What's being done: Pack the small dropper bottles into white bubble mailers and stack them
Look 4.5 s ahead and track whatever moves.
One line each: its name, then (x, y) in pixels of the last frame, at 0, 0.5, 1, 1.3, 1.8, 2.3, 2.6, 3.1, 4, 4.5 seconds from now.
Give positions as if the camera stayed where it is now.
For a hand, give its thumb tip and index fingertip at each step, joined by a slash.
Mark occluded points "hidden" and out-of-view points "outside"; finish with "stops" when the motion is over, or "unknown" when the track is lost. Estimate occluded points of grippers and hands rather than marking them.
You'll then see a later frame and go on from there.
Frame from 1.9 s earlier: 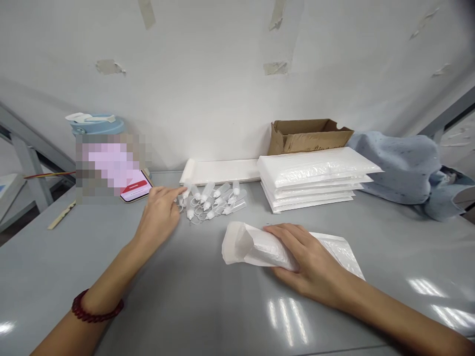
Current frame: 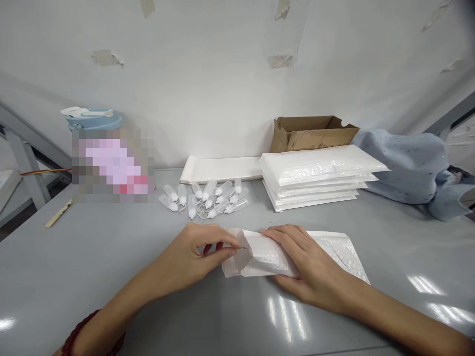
small clear dropper bottle: (192, 207) (192, 207) (192, 209) (185, 206) (225, 241) (236, 249) (241, 246) hidden hidden hidden
left hand: (233, 244)/(241, 249) (207, 212)/(210, 202) (196, 210)/(198, 209) (196, 201)/(195, 202) (214, 219)/(215, 220) (229, 240)/(234, 241) (231, 238)/(238, 241) (220, 222)/(222, 222) (179, 208)/(170, 206) (174, 198)/(174, 192)
right hand: (279, 267)/(261, 237) (280, 264)/(262, 234) (280, 259)/(264, 230) (280, 258)/(265, 228) (279, 257)/(265, 228) (278, 259)/(263, 230) stops

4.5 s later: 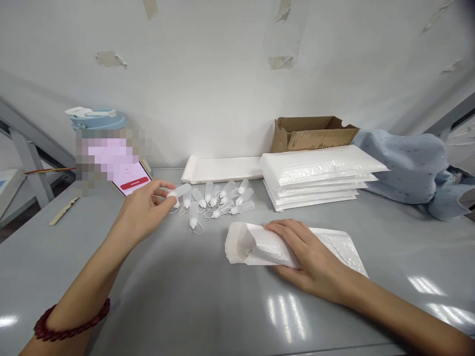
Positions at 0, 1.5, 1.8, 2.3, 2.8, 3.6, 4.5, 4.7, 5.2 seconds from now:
white bubble mailer: (295, 249) (303, 255) (305, 258) (300, 251) (323, 264) (301, 260) (299, 276) (299, 278) (297, 263)
small clear dropper bottle: (180, 192) (251, 258) (248, 252) (242, 238) (222, 236) (249, 254) hidden hidden hidden
left hand: (176, 197)/(176, 191) (241, 264)/(244, 276) (245, 265)/(253, 286) (220, 234)/(221, 233) (188, 220)/(187, 221) (243, 255)/(249, 259) (283, 285)/(278, 306) (283, 297)/(288, 302) (234, 231)/(237, 234)
right hand: (279, 258)/(264, 230) (276, 266)/(259, 237) (278, 277)/(255, 247) (281, 263)/(264, 231) (310, 262)/(315, 225) (279, 233)/(272, 234) (279, 242)/(281, 258) (279, 245)/(279, 260) (283, 235)/(275, 226)

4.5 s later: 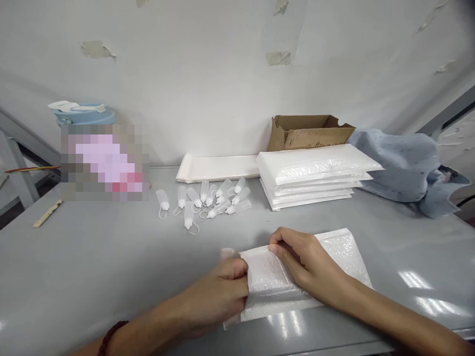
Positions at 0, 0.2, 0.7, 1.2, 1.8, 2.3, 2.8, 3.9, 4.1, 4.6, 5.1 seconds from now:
white bubble mailer: (295, 276) (297, 279) (296, 263) (311, 260) (313, 258) (362, 253) (358, 222) (346, 218) stops
white bubble mailer: (220, 166) (220, 166) (220, 166) (220, 166) (220, 166) (220, 166) (220, 166) (220, 166) (226, 165) (219, 155) (286, 256)
left hand: (279, 287)/(274, 307) (280, 298)/(284, 303) (230, 231)/(232, 234) (245, 248)/(244, 271) (238, 270)/(253, 255) (273, 251)/(263, 270) (298, 239)/(294, 247) (222, 180)/(216, 174) (218, 173)/(213, 172) (214, 166)/(213, 158) (222, 230)/(237, 223)
right hand: (275, 242)/(277, 258) (275, 245)/(276, 260) (279, 235)/(272, 225) (261, 275)/(248, 263) (270, 276)/(250, 258) (309, 278)/(283, 262) (295, 264)/(300, 280) (282, 261)/(284, 272) stops

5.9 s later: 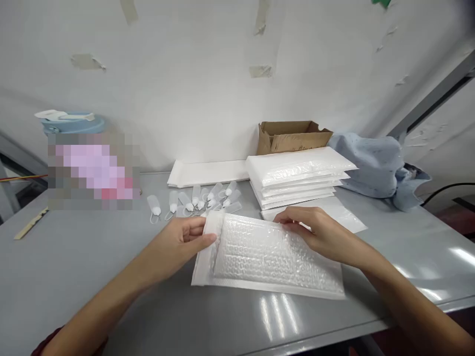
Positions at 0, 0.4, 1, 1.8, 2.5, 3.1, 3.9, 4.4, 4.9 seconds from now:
white bubble mailer: (269, 255) (286, 253) (286, 260) (274, 244) (272, 242) (275, 248) (275, 247) (274, 246) (277, 243)
small clear dropper bottle: (181, 212) (181, 212) (181, 212) (181, 212) (178, 204) (232, 248) hidden hidden hidden
small clear dropper bottle: (154, 205) (154, 205) (154, 205) (154, 205) (154, 205) (154, 205) (149, 207) (198, 218) (221, 234)
left hand: (220, 232)/(227, 222) (236, 248)/(245, 242) (246, 279)/(244, 276) (224, 240)/(215, 259) (178, 215)/(176, 209) (219, 257)/(233, 251) (151, 208)/(153, 207) (204, 228)/(198, 199) (214, 235)/(221, 215)
right hand: (288, 223)/(276, 228) (258, 286)/(248, 233) (261, 305)/(238, 249) (268, 261)/(251, 233) (265, 260)/(252, 229) (265, 265)/(249, 235) (269, 261)/(254, 232) (267, 262)/(251, 233) (269, 257)/(255, 228)

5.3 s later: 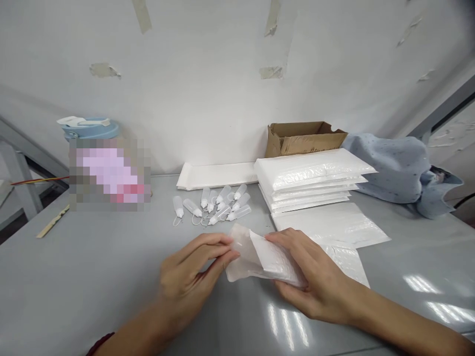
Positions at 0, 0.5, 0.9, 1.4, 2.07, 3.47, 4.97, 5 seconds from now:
white bubble mailer: (297, 259) (302, 271) (303, 271) (305, 267) (306, 267) (307, 263) (328, 273) (329, 274)
small clear dropper bottle: (178, 207) (178, 207) (178, 207) (176, 208) (163, 210) (233, 254) hidden hidden
left hand: (233, 251)/(236, 253) (245, 285)/(270, 273) (239, 268)/(253, 266) (173, 212)/(181, 209) (174, 211)/(168, 203) (226, 262)/(237, 242) unknown
right hand: (281, 274)/(266, 243) (278, 282)/(259, 251) (275, 283)/(259, 254) (276, 276)/(264, 248) (276, 275)/(264, 247) (278, 268)/(263, 239) (290, 245)/(284, 260) (291, 243)/(285, 258)

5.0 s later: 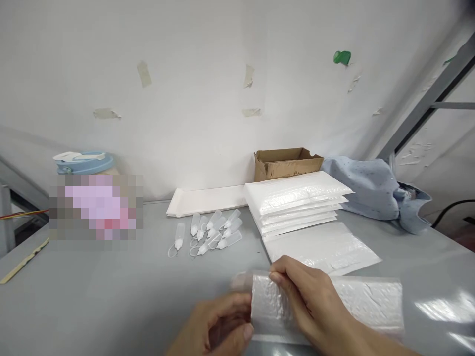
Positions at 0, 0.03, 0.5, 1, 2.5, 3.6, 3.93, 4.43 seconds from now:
white bubble mailer: (318, 307) (319, 308) (310, 305) (290, 298) (297, 302) (291, 302) (296, 301) (298, 302)
right hand: (279, 276)/(274, 294) (279, 274)/(275, 292) (273, 265)/(269, 277) (255, 327)/(241, 316) (254, 336)/(234, 314) outside/(235, 303) outside/(228, 293) outside/(227, 292)

